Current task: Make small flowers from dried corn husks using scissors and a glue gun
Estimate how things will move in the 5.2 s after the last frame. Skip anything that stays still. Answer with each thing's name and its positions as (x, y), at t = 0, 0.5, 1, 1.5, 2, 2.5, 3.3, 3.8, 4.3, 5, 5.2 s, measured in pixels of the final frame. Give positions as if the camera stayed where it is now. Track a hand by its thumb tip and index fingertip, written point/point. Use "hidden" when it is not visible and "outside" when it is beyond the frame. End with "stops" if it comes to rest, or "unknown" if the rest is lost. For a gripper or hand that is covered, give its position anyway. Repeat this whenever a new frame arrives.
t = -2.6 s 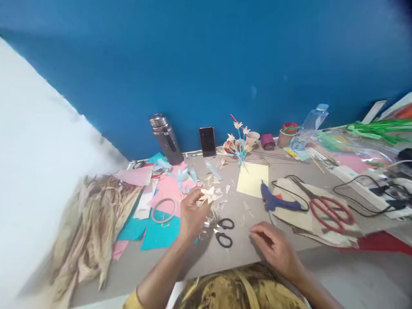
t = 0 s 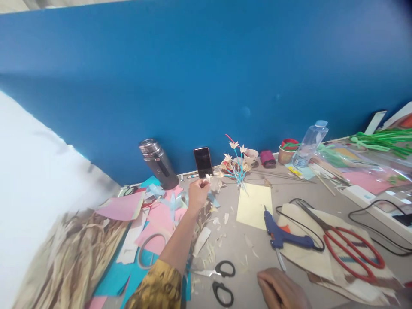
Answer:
larger corn husk flower: (208, 179) (217, 185) (215, 185) (216, 222) (210, 221) (211, 224) (214, 225) (217, 230) stops
smaller corn husk flower: (218, 185) (222, 187) (218, 182) (228, 214) (239, 216) (229, 234) (235, 226) (234, 224) (234, 225) (232, 222) (230, 225)
left hand: (209, 185)/(208, 187) (217, 192)/(219, 192) (212, 192)/(211, 191) (227, 228)/(216, 227) (223, 230)/(218, 230) (224, 233)/(219, 230) (227, 233)/(221, 230) (227, 234)/(223, 231) (226, 232)/(223, 234) stops

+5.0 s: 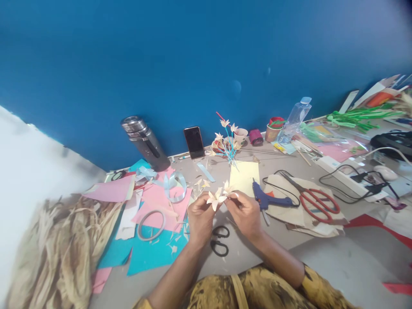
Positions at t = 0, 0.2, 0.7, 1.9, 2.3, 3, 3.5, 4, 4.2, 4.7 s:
larger corn husk flower: (215, 199) (212, 199) (210, 189) (213, 164) stops
smaller corn husk flower: (226, 191) (224, 194) (214, 186) (217, 164) stops
left hand: (222, 200)/(219, 202) (220, 199)/(218, 201) (218, 193)/(217, 198) (212, 170)/(214, 172) (180, 172)/(182, 173) (189, 178)/(190, 179) (164, 202)/(165, 200) (128, 244)/(128, 241) (137, 246)/(140, 244) (182, 229)/(184, 234)
right hand: (226, 198)/(227, 206) (227, 198)/(227, 209) (230, 200)/(220, 198) (241, 233)/(236, 236) (238, 238)/(237, 243) (226, 199)/(225, 196) (212, 231)/(206, 234) (230, 179)/(225, 169) (227, 193)/(221, 190) (252, 233)/(249, 237)

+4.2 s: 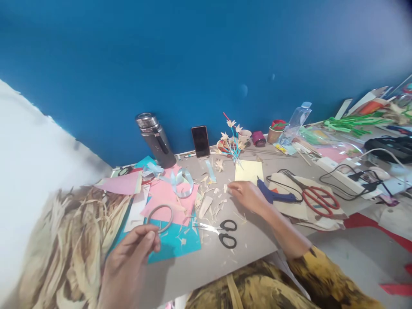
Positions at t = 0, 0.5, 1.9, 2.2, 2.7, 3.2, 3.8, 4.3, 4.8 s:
pale corn husk strip: (205, 206) (205, 206) (212, 204) (213, 207) (222, 246) (217, 248) (238, 211) (225, 207) (223, 211)
left hand: (154, 231)/(154, 231) (194, 219)/(195, 225) (200, 206)/(203, 208) (208, 207)/(208, 210) (217, 209)/(220, 216) (204, 205)/(211, 198) (192, 194)/(194, 192) (219, 208)/(217, 210) (219, 214)/(221, 221)
right hand: (233, 188)/(228, 186) (259, 226)/(255, 230) (258, 224)/(257, 231) (258, 224)/(257, 231) (223, 209)/(221, 205) (221, 245)/(219, 240) (242, 208)/(241, 214) (230, 212)/(228, 209) (228, 213)/(224, 214)

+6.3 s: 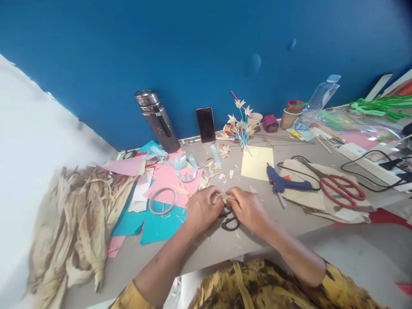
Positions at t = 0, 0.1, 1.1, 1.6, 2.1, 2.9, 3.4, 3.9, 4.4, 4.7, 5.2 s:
pale corn husk strip: (224, 197) (224, 197) (227, 192) (227, 198) (229, 189) (227, 187) (225, 190) (217, 208) (239, 186) (232, 196) (245, 213)
left hand: (218, 199)/(221, 201) (219, 199)/(221, 203) (216, 199)/(220, 205) (218, 200)/(221, 209) (228, 194)/(224, 199) (230, 197)/(223, 197) (230, 198)/(223, 203) (217, 215)/(210, 216) (216, 181)/(213, 178) (245, 195)/(233, 204) (245, 209)/(237, 217)
right hand: (230, 199)/(226, 198) (230, 199)/(225, 199) (240, 193)/(232, 184) (235, 198)/(229, 200) (242, 186)/(234, 177) (233, 198)/(239, 204) (233, 200)/(239, 204) (241, 189)/(244, 195) (240, 193)/(243, 201) (239, 205)/(242, 212) (250, 211)/(256, 221)

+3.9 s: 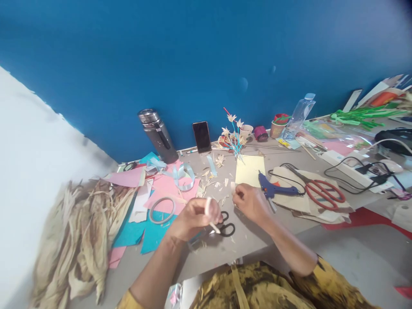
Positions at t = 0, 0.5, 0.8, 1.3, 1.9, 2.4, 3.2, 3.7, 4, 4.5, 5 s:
pale corn husk strip: (211, 213) (232, 193) (226, 202) (237, 217) (241, 229) (240, 235) (237, 224) (237, 234) (231, 235) (228, 240) (227, 235)
left hand: (211, 219)/(205, 221) (211, 189)/(209, 186) (236, 201)/(227, 209) (236, 213)/(230, 221) (241, 228)/(233, 232) (241, 234)/(233, 239) (217, 211)/(225, 220) (234, 229)/(232, 237) (223, 228)/(229, 235) (225, 235)/(231, 240) (214, 231)/(227, 232)
right hand: (234, 196)/(237, 201) (232, 199)/(235, 206) (231, 210)/(235, 217) (241, 215)/(247, 224) (247, 227)/(252, 237) (244, 236)/(249, 241) (243, 227)/(249, 232) (241, 235)/(243, 240) (240, 238)/(243, 243) (236, 245)/(241, 252) (232, 240)/(238, 245)

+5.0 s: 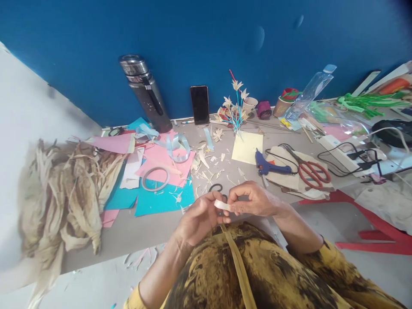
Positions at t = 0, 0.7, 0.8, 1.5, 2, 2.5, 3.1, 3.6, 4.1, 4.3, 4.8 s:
small black-handled scissors: (216, 190) (216, 190) (216, 190) (208, 197) (215, 194) (230, 188) (241, 159) (238, 160) (234, 163) stops
pale corn husk strip: (222, 205) (212, 194) (211, 190) (164, 192) (167, 187) (207, 170) (208, 175) (208, 176) (206, 167) (202, 169) (204, 180)
left hand: (211, 201)/(222, 203) (210, 191)/(211, 190) (214, 195)/(214, 192) (169, 195)/(164, 196) (172, 190)/(168, 193) (207, 174)/(203, 179) (212, 177)/(206, 179) (212, 179)/(206, 184) (208, 170)/(203, 174) (204, 171)/(202, 173) (213, 176)/(215, 177)
right hand: (227, 209)/(231, 214) (217, 201)/(221, 206) (216, 197)/(219, 204) (220, 199)/(218, 195) (226, 194)/(221, 192) (234, 198)/(226, 202) (257, 162)/(231, 172) (246, 158)/(228, 169) (244, 162)/(221, 175) (243, 162)/(220, 174) (244, 168)/(222, 181)

